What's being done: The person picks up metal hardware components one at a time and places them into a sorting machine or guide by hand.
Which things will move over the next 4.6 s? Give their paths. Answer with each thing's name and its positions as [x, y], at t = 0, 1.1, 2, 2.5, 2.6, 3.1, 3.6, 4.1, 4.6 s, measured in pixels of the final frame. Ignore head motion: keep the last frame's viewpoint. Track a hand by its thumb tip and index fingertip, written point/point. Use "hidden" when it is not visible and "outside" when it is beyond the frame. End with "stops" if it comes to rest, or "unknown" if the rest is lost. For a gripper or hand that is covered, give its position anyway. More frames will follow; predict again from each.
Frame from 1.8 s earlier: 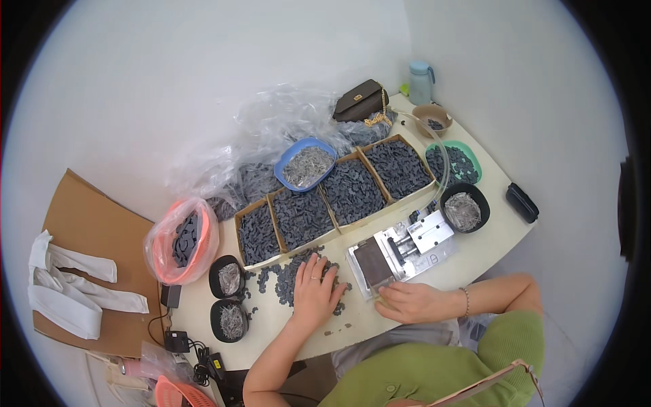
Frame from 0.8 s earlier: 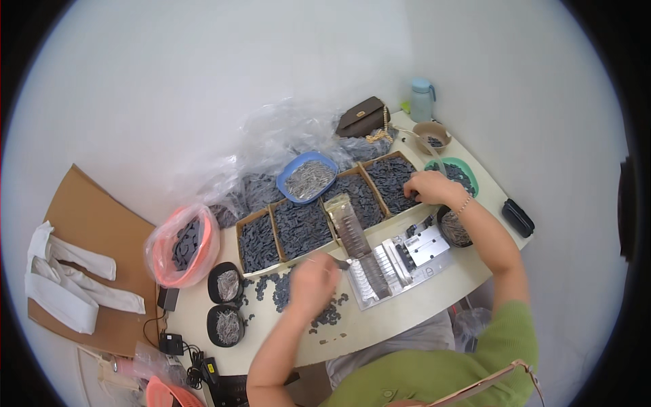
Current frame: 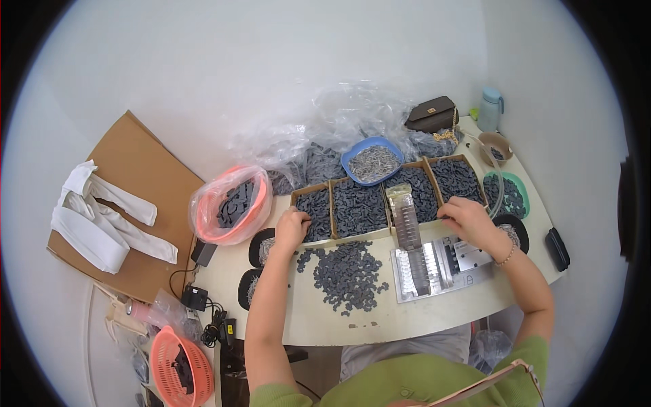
left hand: [306, 223]/[308, 218] [407, 292]/[411, 287] [399, 300]/[406, 288] [397, 292]/[403, 278] [380, 267]/[386, 256] [352, 213]/[353, 210] [335, 210]/[334, 207] [397, 289]/[404, 281] [399, 302]/[409, 289]
right hand: [447, 222]/[445, 215] [427, 266]/[417, 260] [424, 270]/[418, 260] [493, 195]/[465, 194] [495, 198]/[468, 196] [479, 201]/[449, 206] [475, 205]/[467, 238] [464, 207]/[461, 233] [423, 206]/[424, 203]

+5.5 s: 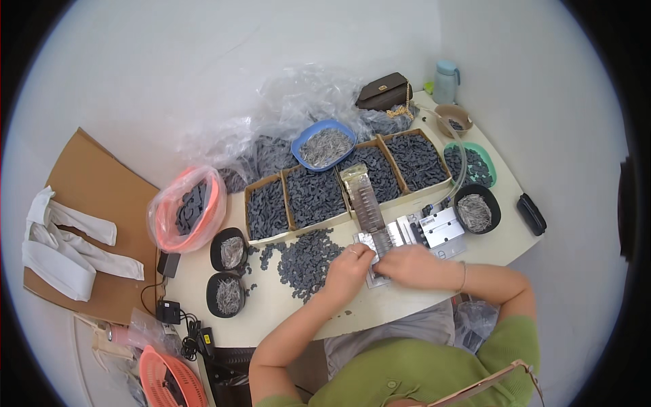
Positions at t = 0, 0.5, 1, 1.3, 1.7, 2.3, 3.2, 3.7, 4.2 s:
left hand: [367, 262]/[371, 254] [361, 276]/[370, 263] [387, 341]/[393, 336] [394, 293]/[396, 284] [374, 280]/[375, 276] [375, 272]/[373, 260] [360, 258]/[359, 254] [362, 267]/[361, 264] [377, 287]/[377, 270]
right hand: [391, 270]/[383, 265] [393, 252]/[388, 247] [413, 329]/[403, 324] [362, 285]/[357, 276] [356, 280]/[351, 270] [422, 338]/[415, 330] [404, 270]/[393, 263] [388, 287]/[386, 276] [396, 269]/[387, 259]

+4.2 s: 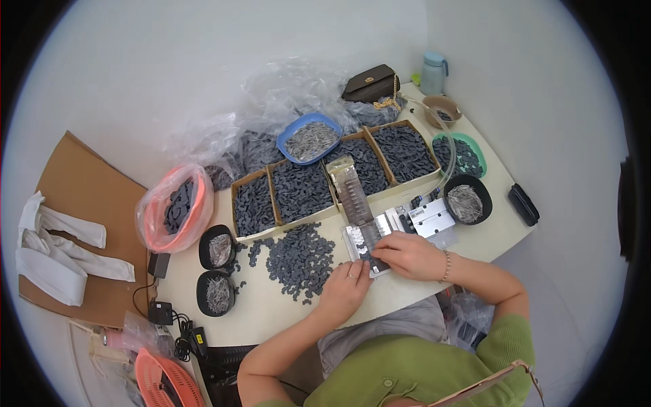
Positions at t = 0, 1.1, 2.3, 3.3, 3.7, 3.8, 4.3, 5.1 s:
left hand: [368, 281]/[367, 264] [379, 293]/[371, 265] [342, 252]/[343, 249] [308, 261]/[312, 254] [342, 243]/[344, 238] [352, 242]/[356, 235] [369, 260]/[363, 240] [221, 284]/[211, 275]
right hand: [387, 263]/[377, 253] [374, 256]/[371, 250] [372, 266]/[364, 249] [326, 241]/[328, 235] [370, 255]/[363, 240] [370, 259]/[363, 241] [464, 160]/[464, 155] [365, 238]/[362, 234]

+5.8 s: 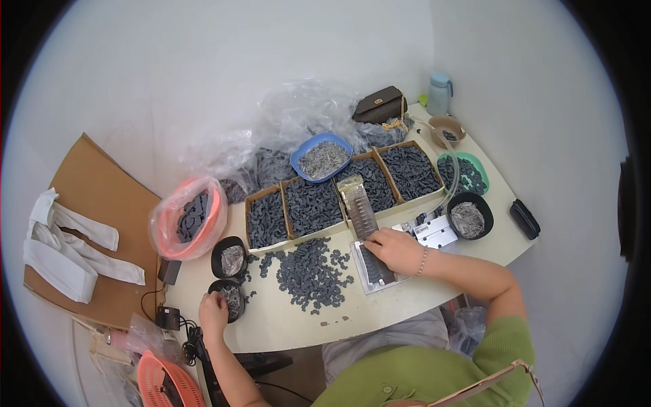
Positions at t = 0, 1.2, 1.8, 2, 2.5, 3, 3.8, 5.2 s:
left hand: [224, 301]/[221, 299] [375, 277]/[374, 274] [384, 294]/[382, 276] [390, 301]/[383, 277] [372, 291]/[367, 271] [361, 252]/[360, 243] [364, 248]/[361, 246] [339, 255]/[337, 244]
right hand: [376, 254]/[370, 246] [466, 226]/[467, 220] [467, 216]/[469, 215] [461, 215]/[461, 214] [393, 276]/[386, 272] [399, 286]/[390, 271] [396, 285]/[390, 266] [373, 255]/[368, 248]

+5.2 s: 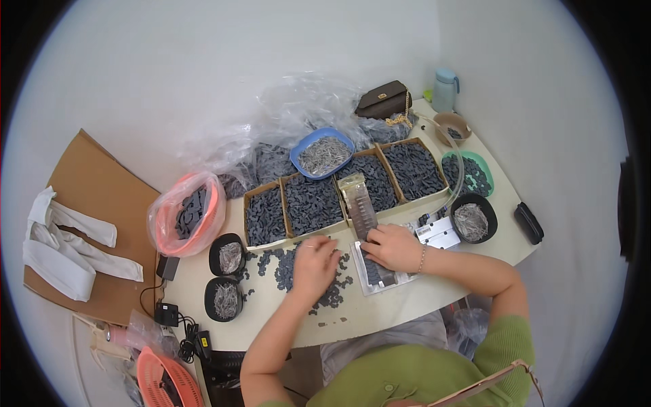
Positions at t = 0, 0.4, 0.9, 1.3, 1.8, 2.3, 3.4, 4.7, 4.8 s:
hinged metal jig lid with brown pad: [359, 206] [359, 206] [359, 206] [359, 206] [359, 206] [359, 206] [359, 206] [378, 259] [377, 260]
left hand: [340, 254]/[337, 243] [232, 266]/[230, 264] [226, 261]/[224, 261] [333, 275]/[334, 272] [379, 281]/[381, 267] [390, 296]/[381, 268] [387, 293]/[378, 262] [346, 292]/[336, 265] [346, 292]/[338, 265]
right hand: [374, 255]/[370, 248] [347, 195]/[349, 192] [326, 169]/[326, 167] [327, 160]/[328, 157] [364, 225]/[367, 223] [381, 253]/[375, 245] [398, 272]/[387, 256] [392, 308]/[382, 293] [390, 317]/[380, 296]

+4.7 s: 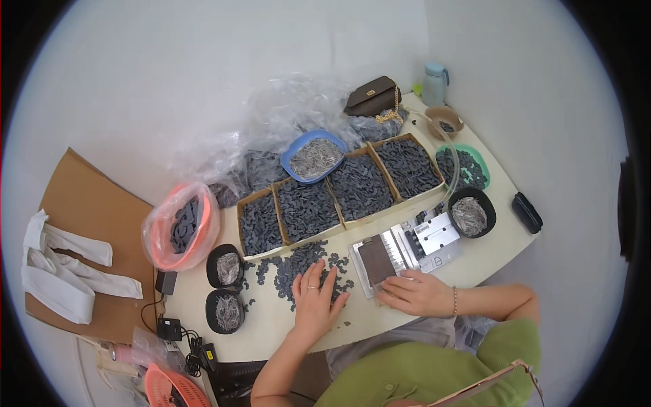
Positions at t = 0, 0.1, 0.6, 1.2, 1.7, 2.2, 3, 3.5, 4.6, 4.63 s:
hinged metal jig lid with brown pad: [376, 261] [375, 262] [377, 260] [355, 209] stops
assembled dark grey link strip: hidden hidden hidden [374, 262] [187, 208] hidden hidden hidden hidden hidden
left hand: [346, 296]/[334, 270] [346, 296]/[337, 270] [357, 297]/[353, 274] [370, 285]/[369, 279] [187, 210]/[179, 207] [262, 225]/[260, 216] [373, 304]/[379, 288] [313, 235]/[314, 230] [321, 218]/[319, 212] [318, 215]/[315, 210]
right hand: [394, 309]/[382, 295] [393, 318]/[381, 298] [394, 285]/[382, 280] [404, 162]/[397, 153] [401, 173]/[393, 170] [408, 172]/[400, 166] [381, 270]/[372, 265] [385, 298]/[378, 280] [372, 195]/[371, 192] [372, 195]/[372, 191]

